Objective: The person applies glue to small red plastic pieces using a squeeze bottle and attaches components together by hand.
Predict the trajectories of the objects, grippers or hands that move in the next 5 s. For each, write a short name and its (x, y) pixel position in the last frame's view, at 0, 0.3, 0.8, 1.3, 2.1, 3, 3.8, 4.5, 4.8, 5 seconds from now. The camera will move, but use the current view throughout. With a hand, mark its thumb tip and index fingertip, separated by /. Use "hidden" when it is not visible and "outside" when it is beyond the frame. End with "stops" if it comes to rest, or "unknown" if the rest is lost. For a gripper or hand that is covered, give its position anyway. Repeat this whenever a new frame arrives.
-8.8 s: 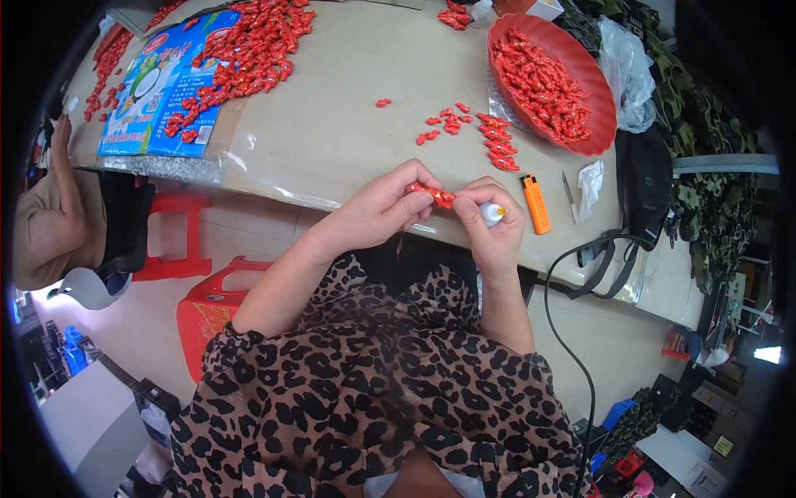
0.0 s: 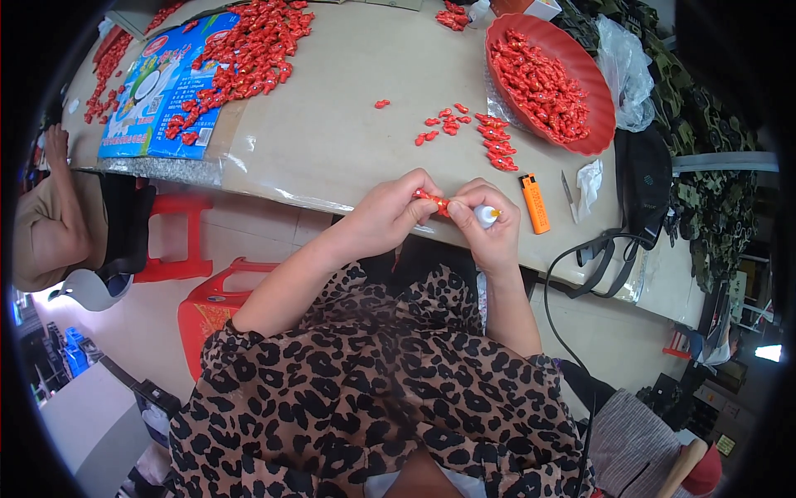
white glue squeeze bottle with yellow nozzle: hidden (488, 213) (485, 213) (489, 215) hidden (506, 219) (511, 222) (488, 187) (495, 177) (499, 170)
red plastic ornament body with gold marks: hidden hidden hidden hidden hidden hidden hidden (394, 113) (408, 153) (416, 155)
left hand: (436, 204)/(433, 203) (433, 202)/(435, 194) (434, 206)/(433, 190) (435, 203)/(437, 191) (433, 205)/(434, 196) (518, 85)/(515, 75) outside (384, 106)/(398, 103) (397, 140)/(411, 137) (406, 151)/(415, 143)

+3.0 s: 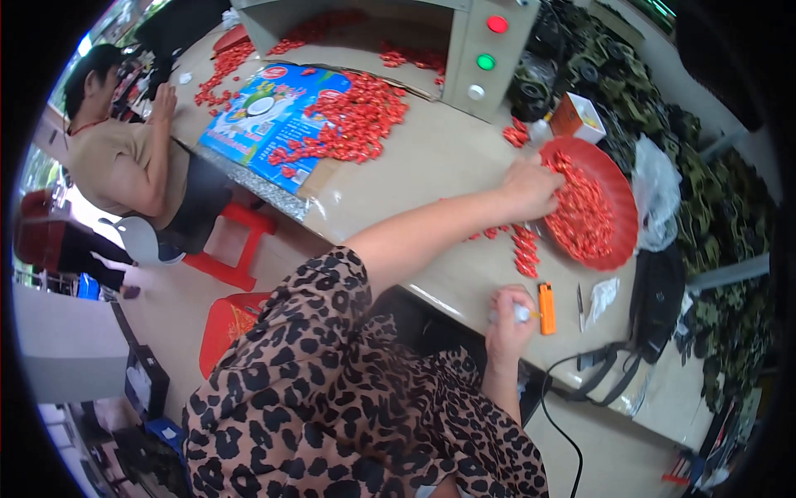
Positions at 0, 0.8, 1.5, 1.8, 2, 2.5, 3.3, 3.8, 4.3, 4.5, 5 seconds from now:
white glue squeeze bottle with yellow nozzle: (519, 314) (521, 316) (510, 285) (517, 276) (521, 272) (528, 275) (506, 289) (505, 289) (507, 289) (512, 286) (523, 277)
red plastic ornament body with gold marks: hidden hidden (448, 209) (452, 244) (457, 247) (460, 254) (457, 256) (457, 256) (455, 255) (456, 254) (461, 250)
left hand: (554, 200)/(553, 191) (417, 69)/(416, 66) (441, 202)/(453, 202) (445, 231)/(457, 231) (450, 242)/(459, 237) (465, 264)/(461, 248) (460, 268)/(453, 252) (463, 269)/(453, 252) (462, 267)/(452, 250) (461, 266)/(454, 248) (456, 238)/(468, 245)
right hand: (502, 296)/(502, 299) (510, 303)/(508, 302) (510, 287)/(520, 267) (514, 281)/(520, 263) (517, 277)/(528, 263) (529, 279)/(537, 268) (497, 290)/(513, 283) (495, 289)/(512, 282) (498, 289)/(515, 282) (510, 287)/(519, 278) (543, 281)/(531, 268)

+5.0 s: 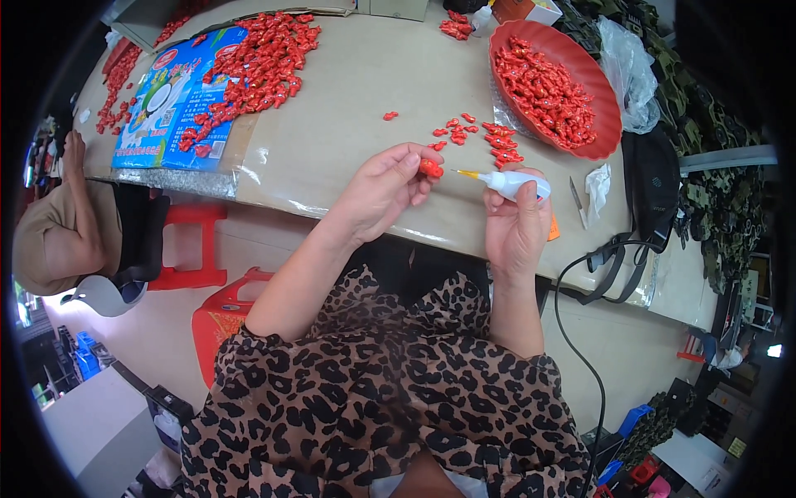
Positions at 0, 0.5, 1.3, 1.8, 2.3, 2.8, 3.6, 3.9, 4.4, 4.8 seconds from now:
white glue squeeze bottle with yellow nozzle: (514, 186) (503, 188) (503, 190) (502, 191) (501, 192) (500, 193) (507, 197) stops
red plastic ornament body with gold marks: (430, 168) (422, 180) (421, 182) (423, 181) (423, 181) (424, 181) (431, 174) stops
left hand: (420, 156)/(437, 161) (419, 157)/(431, 174) (419, 160)/(431, 176) (416, 161)/(429, 172) (415, 162)/(428, 171) (415, 162)/(429, 171) (423, 175)/(426, 166) stops
right hand: (539, 187)/(520, 173) (510, 188)/(506, 178) (501, 190)/(508, 180) unknown

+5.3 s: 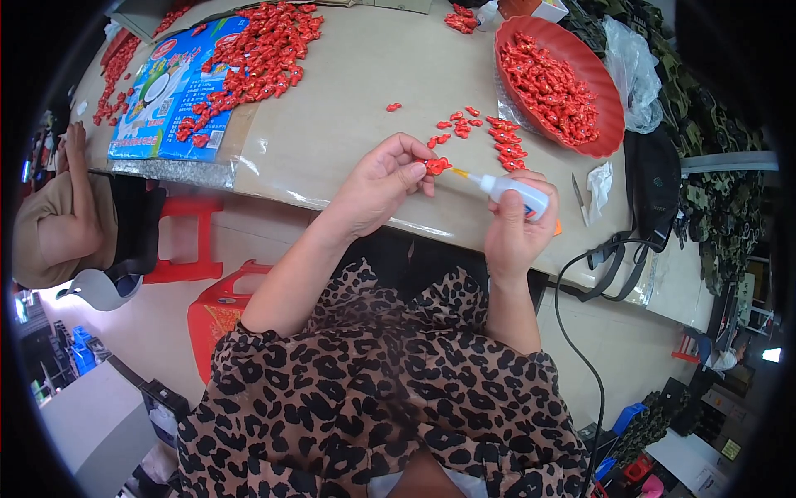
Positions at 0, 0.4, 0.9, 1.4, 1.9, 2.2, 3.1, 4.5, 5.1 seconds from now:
white glue squeeze bottle with yellow nozzle: (515, 194) (530, 174) (514, 175) (503, 131) (505, 153) (484, 154) (523, 185) (514, 222) (512, 210)
red plastic ornament body with gold marks: (435, 166) (424, 171) (409, 169) (405, 163) hidden hidden (428, 162) (464, 197) (462, 190)
small red plastic component: (443, 138) (443, 138) (443, 138) (443, 138) (443, 138) (443, 138) (492, 163) (474, 202) (471, 195)
left hand: (428, 167)/(432, 159) (412, 156)/(424, 161) (404, 147)/(419, 163) (393, 142)/(410, 155) unknown
right hand: (514, 192)/(523, 183) (532, 180)/(533, 160) (523, 187)/(521, 159) (493, 143)/(504, 122) (476, 149)/(482, 137) (470, 148)/(472, 137) (503, 171)/(502, 165) (480, 203)/(482, 206) (478, 196)/(479, 199)

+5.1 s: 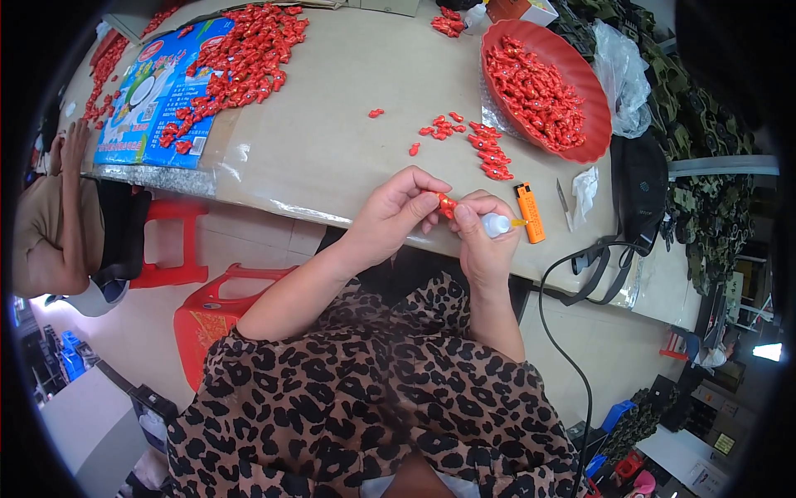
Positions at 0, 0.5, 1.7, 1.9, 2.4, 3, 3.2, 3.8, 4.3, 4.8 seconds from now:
white glue squeeze bottle with yellow nozzle: (495, 224) (506, 225) (486, 221) (487, 227) (489, 224) (495, 222) (509, 229) (550, 246) (539, 238) (539, 241)
red plastic ornament body with gold marks: (445, 204) (460, 214) (439, 205) (442, 210) (443, 207) (450, 204) (472, 207) (518, 227) (515, 218) (516, 213)
small red plastic component: (454, 209) hidden hidden hidden hidden hidden (480, 215) (525, 236) hidden hidden
left hand: (435, 200)/(444, 196) (457, 202)/(463, 202) (438, 199)/(446, 194) (433, 204)/(442, 200) (434, 200)/(443, 196) (443, 197)/(453, 193) (463, 192)/(480, 189) (485, 71)/(480, 66) (177, 65)/(172, 66) (162, 73)/(162, 69)
right hand: (461, 210)/(462, 213) (482, 212)/(485, 218) (461, 211)/(462, 215) (458, 214)/(459, 218) (461, 210)/(459, 214) (469, 208)/(466, 210) (489, 214)/(487, 214) (541, 236)/(536, 240) (539, 226)/(537, 228) (540, 223)/(538, 224)

